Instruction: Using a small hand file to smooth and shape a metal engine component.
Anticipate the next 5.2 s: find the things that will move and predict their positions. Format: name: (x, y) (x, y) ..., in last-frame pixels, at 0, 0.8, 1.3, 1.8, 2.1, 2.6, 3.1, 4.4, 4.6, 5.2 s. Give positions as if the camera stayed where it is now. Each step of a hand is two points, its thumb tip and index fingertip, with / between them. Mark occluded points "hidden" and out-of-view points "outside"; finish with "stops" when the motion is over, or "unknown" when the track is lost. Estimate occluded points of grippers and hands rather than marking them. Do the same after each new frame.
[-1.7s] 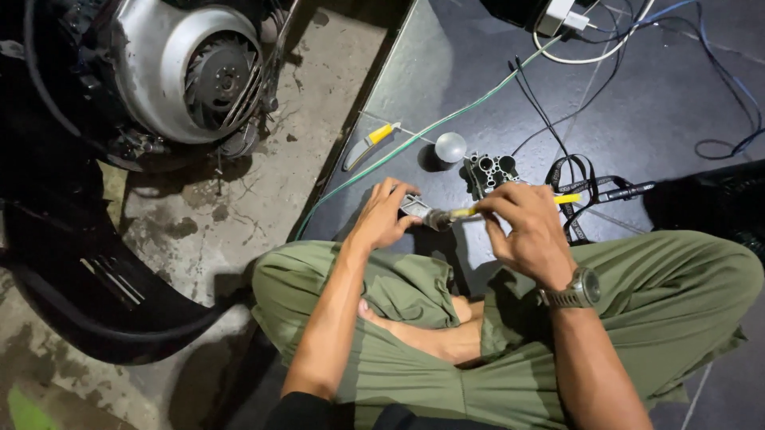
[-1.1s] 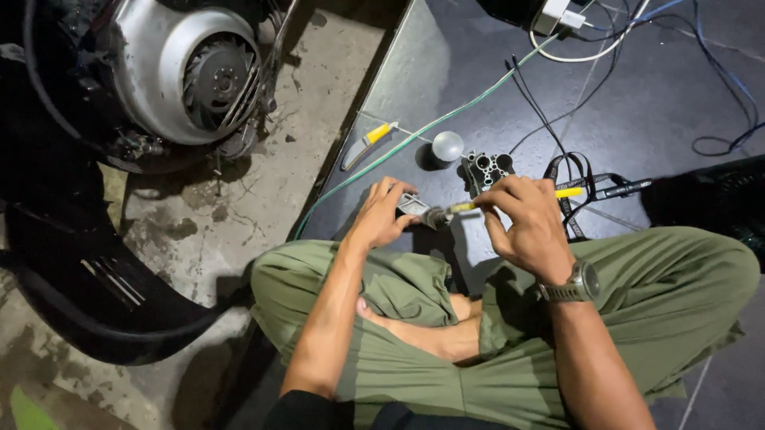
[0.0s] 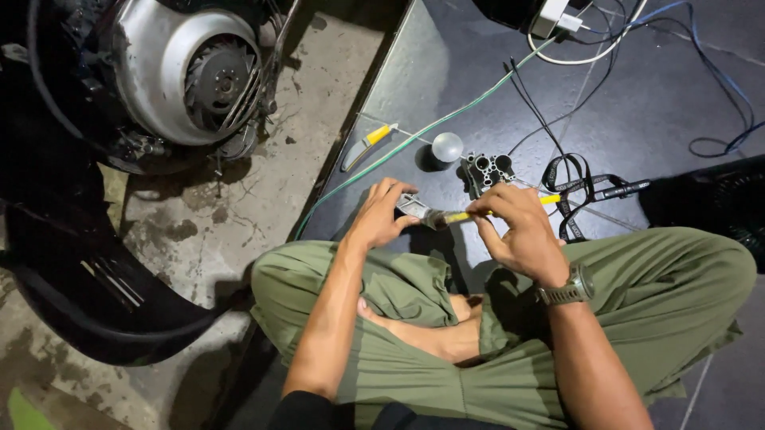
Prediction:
yellow-handled wire brush: (500, 208) (520, 198) (524, 198) (524, 197) (523, 197) (478, 214) (474, 192) (513, 194) (506, 193) (500, 196)
left hand: (416, 222)/(415, 190) (461, 237)/(458, 211) (455, 216)/(452, 219) (454, 216)/(451, 214) (418, 198)/(415, 202) (408, 226)/(413, 184) (418, 226)/(405, 199) (424, 227)/(413, 203) stops
right hand: (477, 216)/(472, 215) (504, 194)/(494, 188) (507, 192)/(498, 186) (508, 192)/(500, 186) (511, 190)/(503, 183) (449, 227)/(462, 214) (449, 191)/(454, 188) (482, 197)/(480, 191) (479, 198)/(476, 192) (477, 206)/(476, 202)

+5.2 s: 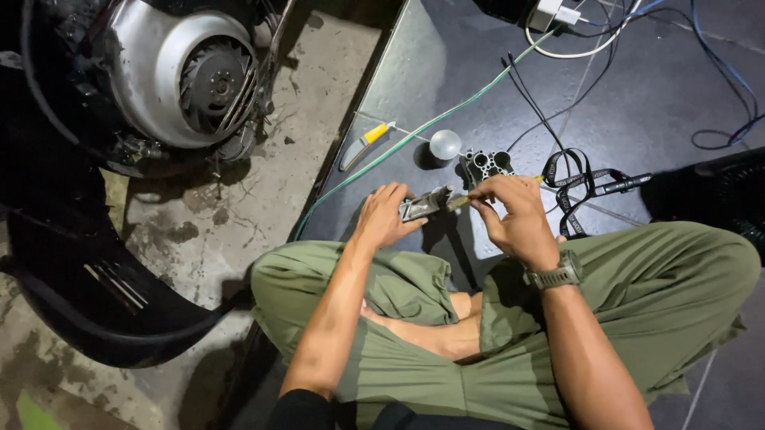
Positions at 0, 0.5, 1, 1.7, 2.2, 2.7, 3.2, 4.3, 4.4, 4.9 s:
yellow-handled wire brush: (495, 191) (510, 184) (500, 183) (487, 208) (461, 235) (461, 230) (451, 238) (455, 229) (451, 237) (459, 231)
right hand: (472, 202)/(470, 198) (485, 197)/(478, 192) (472, 197)/(469, 199) (481, 195)/(475, 190) (458, 212)/(461, 211) (459, 205)/(460, 205) (452, 212)/(456, 211) (459, 204)/(460, 204) (455, 213)/(456, 214) (458, 205)/(460, 205)

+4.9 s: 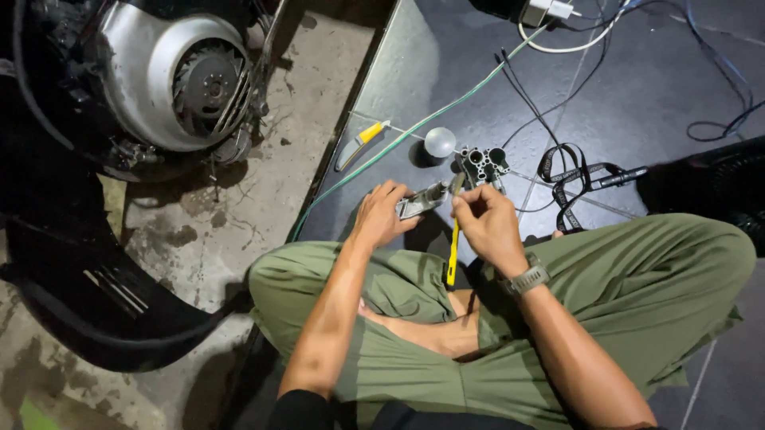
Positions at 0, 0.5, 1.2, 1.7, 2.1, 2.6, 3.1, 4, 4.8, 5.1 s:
yellow-handled wire brush: (455, 229) (467, 227) (475, 216) (476, 216) (482, 217) (487, 211) (493, 182) (464, 156) (509, 199) (503, 197)
right hand: (454, 203)/(456, 204) (460, 204)/(460, 201) (464, 199)/(462, 195) (466, 199)/(463, 195) (468, 201)/(465, 197) (474, 200)/(467, 194) (476, 188)/(465, 179) (461, 174)/(448, 175) (483, 212)/(477, 199) (482, 207)/(475, 203)

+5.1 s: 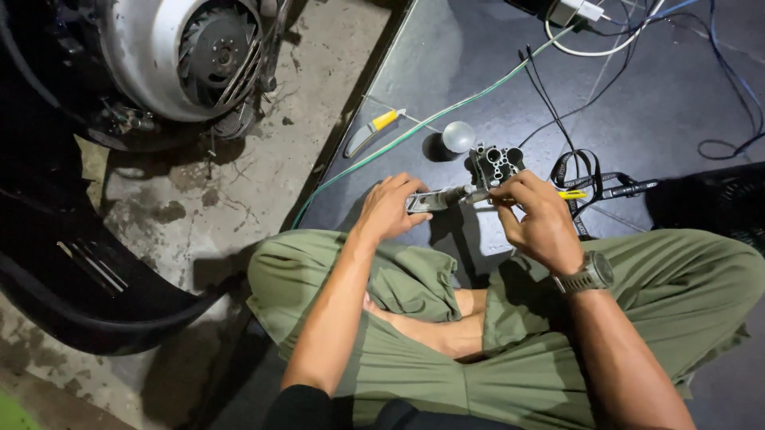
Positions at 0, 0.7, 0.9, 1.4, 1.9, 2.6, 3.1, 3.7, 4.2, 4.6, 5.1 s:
yellow-handled wire brush: (524, 196) (510, 212) (490, 226) (477, 228) (473, 226) (484, 228) (482, 225) (484, 230) (514, 229) (500, 217) (480, 242)
right hand: (500, 205)/(493, 200) (486, 215)/(492, 210) (468, 218)/(478, 216) (467, 223)/(470, 226) (462, 215)/(464, 219) (468, 222)/(475, 223) (465, 215)/(472, 216) (468, 219)/(475, 224) (502, 222)/(505, 223) (493, 201)/(485, 207) (481, 215)/(479, 223)

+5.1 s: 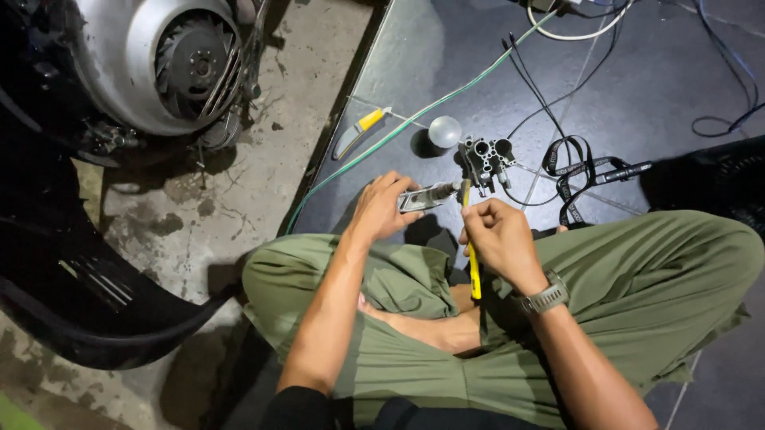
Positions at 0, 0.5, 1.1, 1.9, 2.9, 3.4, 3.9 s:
yellow-handled wire brush: (470, 239) (468, 230) (478, 236) (495, 160) (474, 146) (475, 140) (467, 142)
right hand: (469, 212)/(468, 220) (467, 204)/(468, 211) (472, 213)/(470, 219) (471, 167)/(473, 172) (455, 165)/(467, 166) (448, 165)/(468, 166) (446, 172)/(462, 174)

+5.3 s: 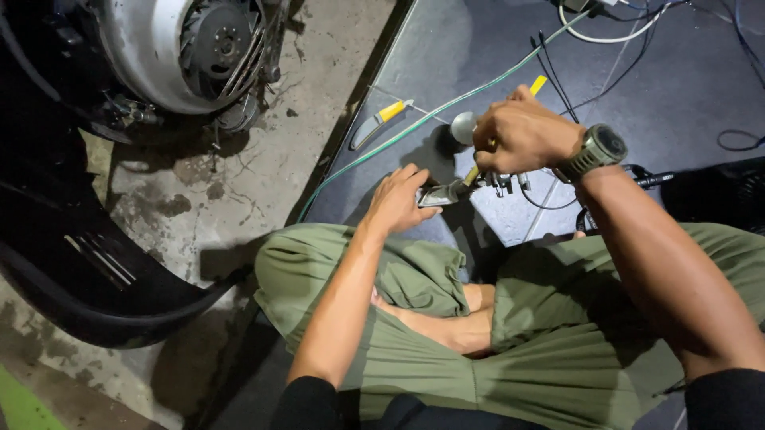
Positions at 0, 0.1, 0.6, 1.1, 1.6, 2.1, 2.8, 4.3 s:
yellow-handled wire brush: (502, 131) (498, 138) (501, 132) (533, 128) (546, 150) (541, 150) (528, 157) (546, 155)
right hand: (474, 162)/(493, 164) (471, 168)/(485, 171) (473, 160)/(489, 163) (512, 140)/(513, 144) (511, 163)/(525, 164) (510, 166)/(521, 165) (502, 174)/(511, 172) (518, 154)/(520, 150)

